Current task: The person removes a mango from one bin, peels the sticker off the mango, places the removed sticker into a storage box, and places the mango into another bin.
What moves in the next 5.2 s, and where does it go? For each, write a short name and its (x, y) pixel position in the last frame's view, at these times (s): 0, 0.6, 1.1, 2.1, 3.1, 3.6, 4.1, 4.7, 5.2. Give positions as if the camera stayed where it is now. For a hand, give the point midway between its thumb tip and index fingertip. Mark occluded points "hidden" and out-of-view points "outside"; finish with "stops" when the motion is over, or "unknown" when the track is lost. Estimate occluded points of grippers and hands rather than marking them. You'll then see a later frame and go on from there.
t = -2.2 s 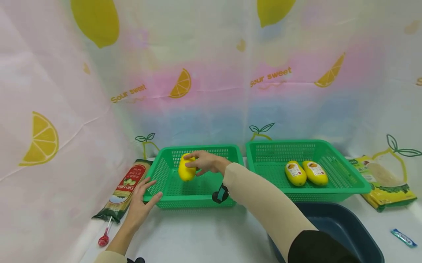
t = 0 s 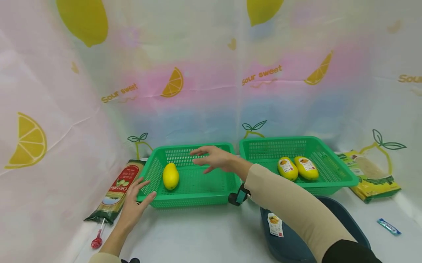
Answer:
left hand: (148, 188) (148, 187) (147, 187) (239, 195) (261, 174) (261, 172) (261, 173) (257, 172) (257, 172)
right hand: (188, 159) (241, 169) (277, 168) (295, 166) (295, 146) (293, 133) (290, 137) (285, 151) (284, 157)

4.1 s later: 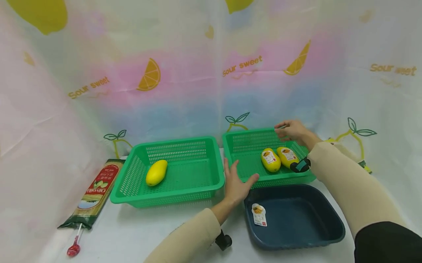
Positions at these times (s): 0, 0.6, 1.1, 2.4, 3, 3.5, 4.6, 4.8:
yellow mango: (271, 160) (271, 160) (271, 160) (269, 161) (268, 161) (268, 160) (275, 150) (277, 149)
white mango label sticker: (269, 156) (269, 156) (269, 156) (267, 157) (266, 157) (266, 157) (273, 145) (274, 144)
right hand: (272, 129) (267, 143) (267, 149) (265, 156) (263, 157) (262, 156) (272, 144) (273, 143)

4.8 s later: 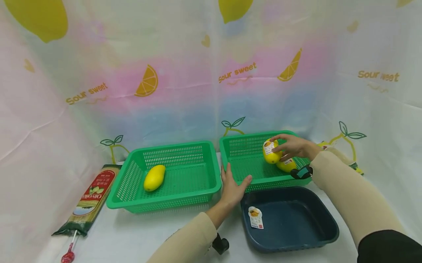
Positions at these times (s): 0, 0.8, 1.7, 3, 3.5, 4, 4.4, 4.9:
yellow mango: (272, 151) (270, 149) (253, 176) (211, 236) (209, 238) (207, 239) (209, 239) (211, 238)
white mango label sticker: (269, 147) (268, 146) (249, 174) (205, 234) (203, 236) (202, 236) (207, 236) (208, 234)
left hand: (235, 169) (234, 168) (222, 203) (198, 228) (199, 228) (201, 228) (205, 228) (207, 226)
right hand: (268, 146) (267, 145) (249, 172) (203, 234) (202, 236) (201, 235) (203, 228) (204, 226)

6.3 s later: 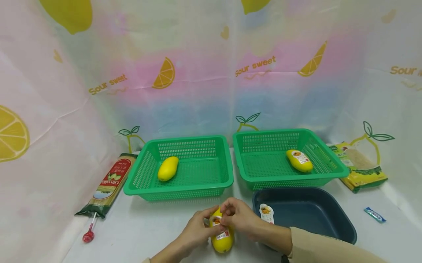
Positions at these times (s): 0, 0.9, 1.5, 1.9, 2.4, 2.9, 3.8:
white mango label sticker: (221, 227) (218, 226) (219, 227) (219, 227) (218, 222) (264, 207) (288, 211)
left hand: (219, 218) (218, 225) (220, 227) (220, 226) (220, 228) (217, 223) (217, 222)
right hand: (217, 219) (214, 222) (219, 222) (220, 221) (220, 215) (260, 200) (287, 207)

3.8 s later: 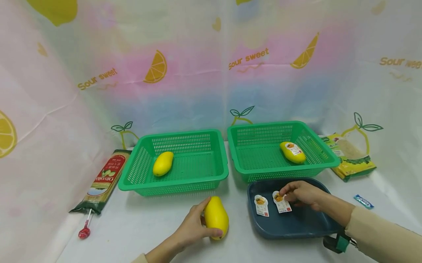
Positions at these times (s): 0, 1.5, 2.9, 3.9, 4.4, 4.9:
left hand: (213, 215) (213, 215) (205, 212) (130, 181) (132, 177) (131, 178)
right hand: (281, 198) (278, 202) (255, 202) (215, 214) (210, 213) (211, 214)

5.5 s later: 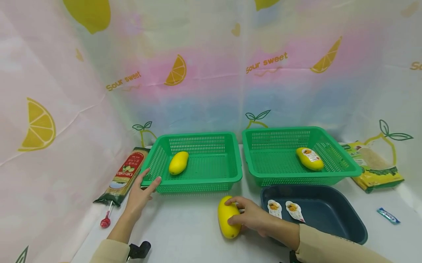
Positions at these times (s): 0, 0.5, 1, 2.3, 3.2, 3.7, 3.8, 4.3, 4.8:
yellow mango: (229, 217) (229, 212) (226, 193) (210, 142) (207, 134) (204, 141) (204, 143) (193, 161) (193, 161)
right hand: (224, 215) (223, 210) (222, 187) (203, 137) (200, 129) (199, 137) (198, 139) (198, 150) (198, 152)

